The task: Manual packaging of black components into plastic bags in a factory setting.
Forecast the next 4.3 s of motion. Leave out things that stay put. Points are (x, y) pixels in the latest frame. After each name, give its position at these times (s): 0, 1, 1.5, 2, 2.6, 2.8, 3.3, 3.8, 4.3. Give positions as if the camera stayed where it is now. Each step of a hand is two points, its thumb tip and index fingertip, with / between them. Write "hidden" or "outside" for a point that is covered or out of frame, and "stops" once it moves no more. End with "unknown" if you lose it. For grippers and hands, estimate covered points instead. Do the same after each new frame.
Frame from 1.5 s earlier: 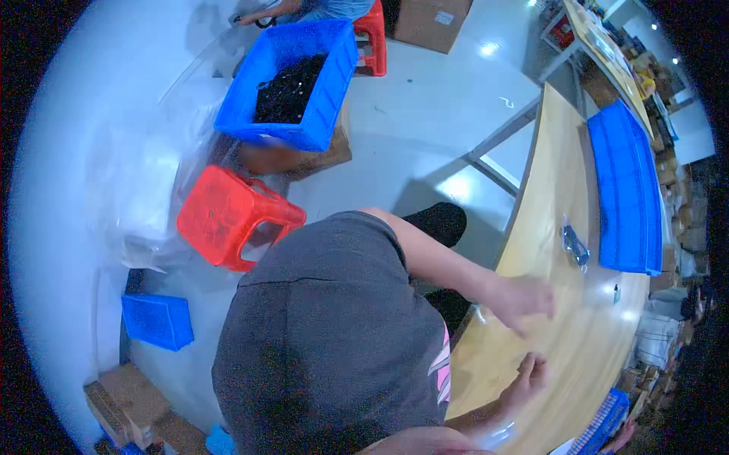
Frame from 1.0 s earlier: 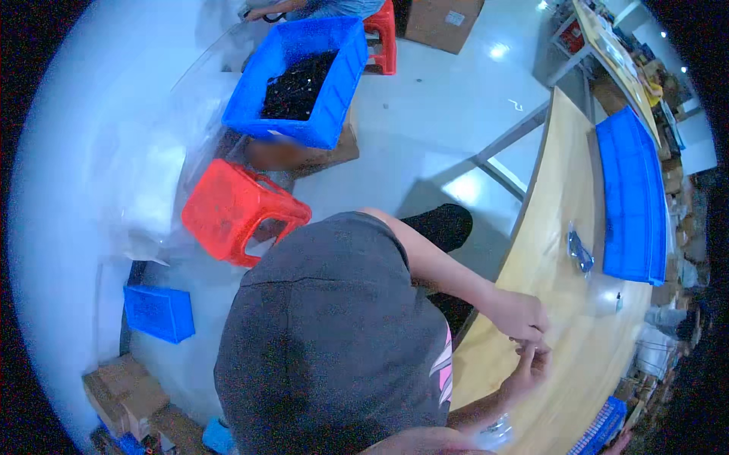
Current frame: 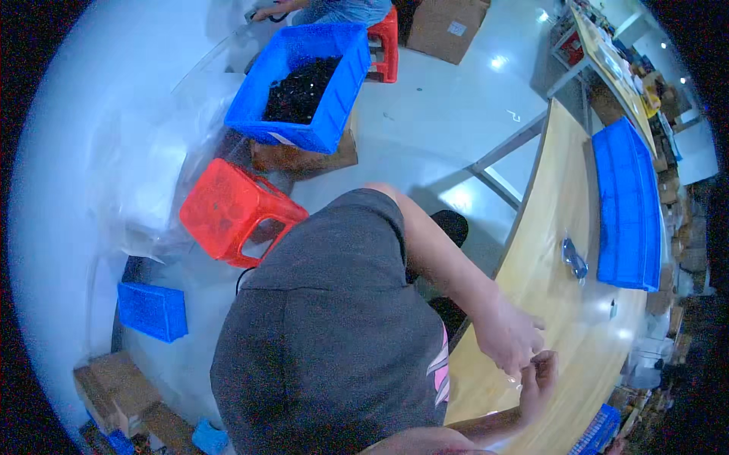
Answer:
clear plastic zip bag: (518, 373) (471, 233) (373, 159) (358, 154) (363, 152) (360, 146) (353, 134) (316, 91) (359, 43)
left hand: (499, 365)/(503, 359) (437, 231)/(437, 224) (360, 168)/(362, 167) (343, 164)/(347, 162) (349, 162)/(351, 160) (350, 160)/(352, 158) (335, 138)/(339, 136) (301, 95)/(305, 88) (334, 27)/(342, 42)
right hand: (529, 365)/(534, 361) (497, 243)/(500, 239) (386, 104)/(390, 104) (359, 112)/(364, 114) (370, 121)/(375, 123) (371, 120)/(376, 122) (379, 114)/(381, 117) (399, 114)/(400, 118) (431, 126)/(430, 130)

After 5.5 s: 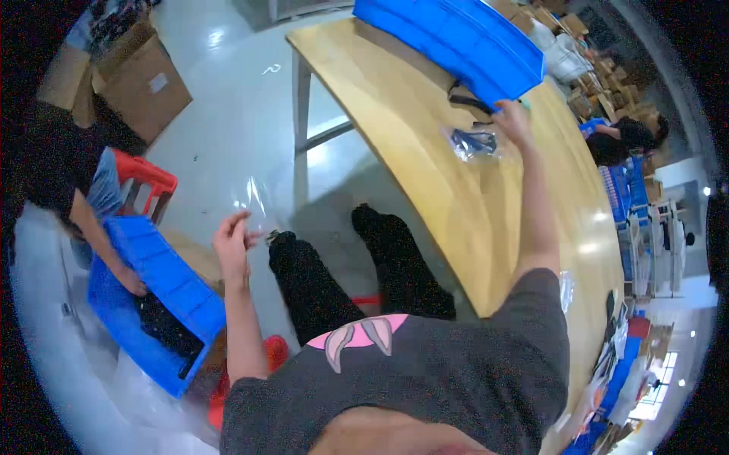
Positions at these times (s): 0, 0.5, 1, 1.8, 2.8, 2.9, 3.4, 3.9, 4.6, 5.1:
clear plastic zip bag: (257, 210) (364, 170) (443, 99) (452, 139) hidden hidden (462, 253) (458, 253) (467, 262) (458, 261)
black coiled cable: (467, 101) (461, 104) (493, 148) (448, 173) (472, 237) (468, 241) (478, 238) (473, 236) (477, 259) (463, 268)
left hand: (241, 222)/(244, 210) (354, 196)/(345, 166) (472, 173)/(462, 117) (422, 159)/(422, 143) (451, 279)/(458, 266) (453, 281)/(454, 269) (461, 278)/(461, 272) (463, 270)/(463, 264) (482, 267)/(481, 262) (482, 253)/(482, 251)
right hand: (492, 115)/(495, 106) (480, 123)/(480, 108) (515, 167)/(508, 144) (471, 205)/(471, 184) (497, 240)/(488, 228) (492, 241)/(486, 230) (493, 253)/(491, 232) (509, 258)/(490, 219) (500, 247)/(496, 231) (495, 248)/(498, 231)

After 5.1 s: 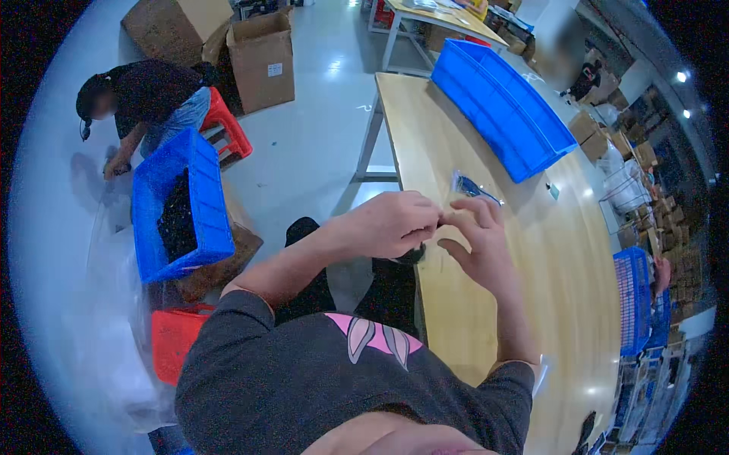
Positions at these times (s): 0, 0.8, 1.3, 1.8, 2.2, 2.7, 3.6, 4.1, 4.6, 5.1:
clear plastic zip bag: (412, 248) (400, 264) (411, 257) (410, 268) (510, 249) stops
black coiled cable: (412, 251) (398, 265) (405, 263) (409, 270) (506, 243) stops
clear plastic zip bag: hidden hidden hidden hidden hidden (527, 366) (462, 255) (441, 253) (416, 262) (402, 234)
left hand: (427, 233)/(427, 229) (418, 223)/(424, 227) (416, 225)/(421, 228) (420, 245)/(421, 247) (420, 219)/(423, 220) (452, 286)/(454, 285) (451, 266)/(447, 261) (421, 251)/(418, 252) (383, 241)/(382, 245) (404, 252)/(396, 248)
right hand: (445, 242)/(447, 220) (445, 256)/(444, 249) (457, 246)/(456, 244) (440, 256)/(448, 253) (549, 264)/(550, 260) (508, 366)/(512, 370) (449, 270)/(450, 272) (464, 244)/(461, 239) (462, 252)/(448, 260) (402, 254)/(412, 255)

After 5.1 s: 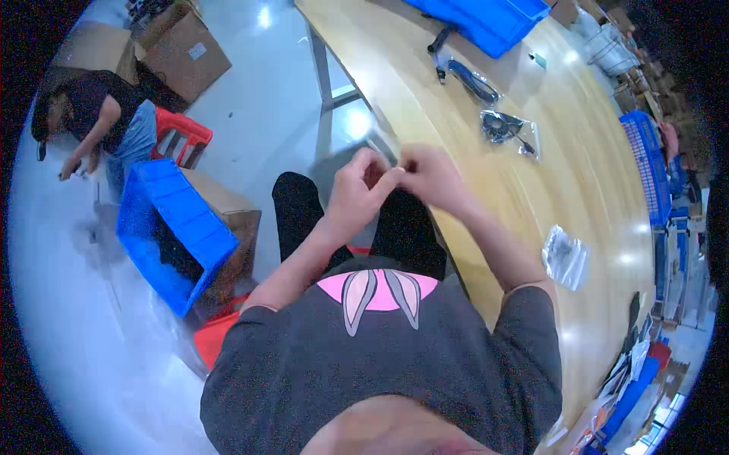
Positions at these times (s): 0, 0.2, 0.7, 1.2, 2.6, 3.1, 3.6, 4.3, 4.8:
clear plastic zip bag: (385, 154) (370, 150) (391, 172) (400, 196) (364, 184) (383, 215) (385, 224) (384, 228) (398, 224)
black coiled cable: (440, 42) (440, 42) (440, 42) (440, 42) (397, 45) (373, 166) (378, 164) (395, 186) (411, 180)
left hand: (394, 174)/(384, 172) (378, 173)/(375, 179) (383, 187)/(384, 170) (368, 195)/(373, 188) (328, 170)/(322, 168) (365, 183)/(367, 175) (373, 185)/(380, 173) (376, 203)/(377, 194) (380, 206)/(389, 199)
right hand: (393, 176)/(405, 172) (382, 188)/(394, 181) (391, 171)/(404, 170) (413, 66)/(420, 65) (403, 63)/(398, 57) (386, 179)/(376, 165) (379, 180)/(374, 165) (390, 205)/(377, 184) (398, 195)/(387, 167)

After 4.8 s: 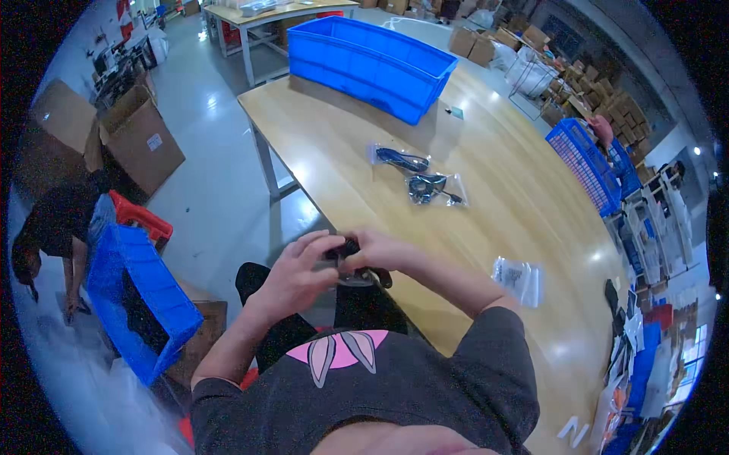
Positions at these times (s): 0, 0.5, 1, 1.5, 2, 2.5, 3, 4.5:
clear plastic zip bag: (345, 293) (344, 278) (341, 282) (371, 262) (399, 244) (408, 238) (417, 246) (416, 240)
black coiled cable: (349, 254) (345, 235) (354, 258) (365, 236) (402, 235) (425, 232) (445, 239) (418, 238)
left hand: (327, 281)/(333, 273) (326, 278)/(327, 272) (335, 274)/(337, 267) (363, 260)/(368, 249) (377, 243)/(383, 238) (393, 233)/(395, 228) (394, 244)/(400, 237) (388, 222)/(393, 220)
right hand: (341, 269)/(328, 247) (346, 258)/(337, 228) (374, 256)/(361, 243) (361, 253)/(364, 222) (384, 210)/(388, 188) (408, 212)/(403, 193) (433, 244)/(428, 236) (414, 226)/(415, 218)

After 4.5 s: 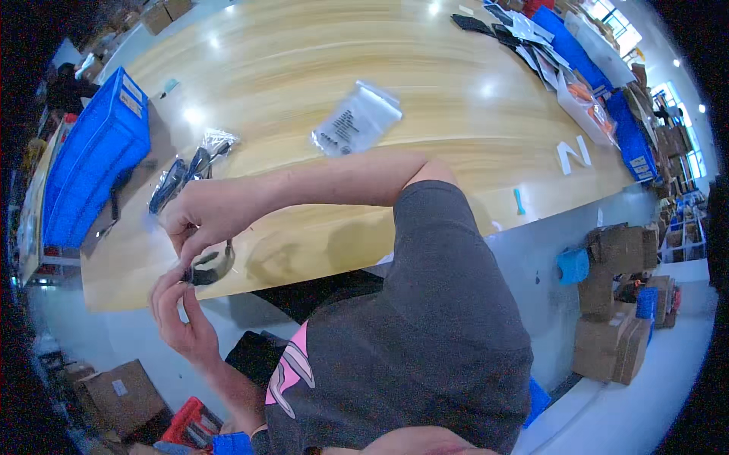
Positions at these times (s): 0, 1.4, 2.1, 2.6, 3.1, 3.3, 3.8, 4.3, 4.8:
clear plastic zip bag: (212, 262) (239, 272) (243, 290) (243, 283) (245, 293) (244, 291) (246, 290) stops
black coiled cable: (205, 267) (241, 292) (249, 307) (243, 295) (243, 299) (251, 302) (246, 299) (260, 309) (261, 309)
left hand: (184, 286)/(181, 283) (203, 269)/(207, 266) (206, 284)/(208, 283) (209, 284)/(207, 274) (206, 280)/(209, 276) (206, 271)/(206, 270) (210, 270)/(210, 268) (214, 275)/(212, 279) (224, 277)/(223, 276)
right hand: (190, 270)/(189, 255) (213, 235)/(214, 235) (222, 250)/(225, 244) (221, 247)/(222, 243) (225, 264)/(225, 259) (222, 262)/(222, 256) (222, 257)/(223, 252) (226, 271)/(231, 268) (226, 269)/(229, 266)

